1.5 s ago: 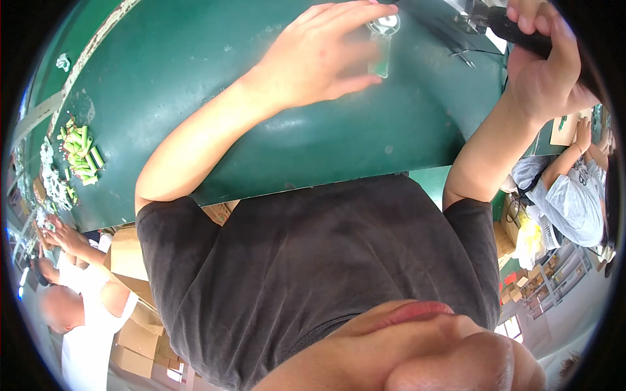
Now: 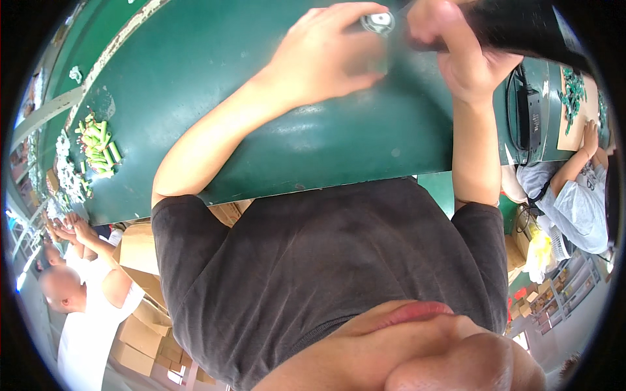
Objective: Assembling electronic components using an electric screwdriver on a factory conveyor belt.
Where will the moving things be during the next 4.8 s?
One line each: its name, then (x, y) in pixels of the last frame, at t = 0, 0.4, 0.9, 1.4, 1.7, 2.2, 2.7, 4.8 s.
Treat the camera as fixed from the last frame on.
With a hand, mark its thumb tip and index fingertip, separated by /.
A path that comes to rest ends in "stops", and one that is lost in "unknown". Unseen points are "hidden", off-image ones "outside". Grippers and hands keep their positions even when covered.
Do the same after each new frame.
black electric screwdriver: (504, 26) (441, 4) (451, 5) (443, 2) (467, 14) (466, 15) outside (504, 41)
white plastic housing with green circuit board: (377, 37) hidden hidden hidden hidden hidden outside hidden
left hand: (373, 63)/(377, 40) outside outside outside outside outside outside (365, 50)/(372, 25)
right hand: (424, 1)/outside (373, 19)/outside (382, 23)/(407, 27) (383, 27)/(409, 29) (372, 29)/(390, 23) (392, 28)/(408, 26) (369, 22)/outside (536, 5)/(531, 34)

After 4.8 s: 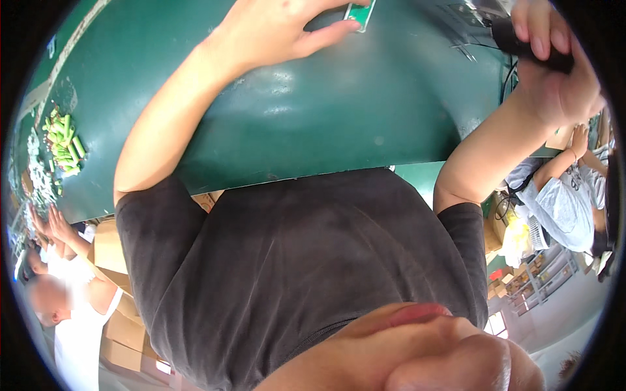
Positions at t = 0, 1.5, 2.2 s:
black electric screwdriver: (533, 47) (499, 33) (518, 13)
white plastic housing with green circuit board: (360, 14) (375, 40) hidden
left hand: (360, 24)/outside (358, 62)/(374, 32) unknown

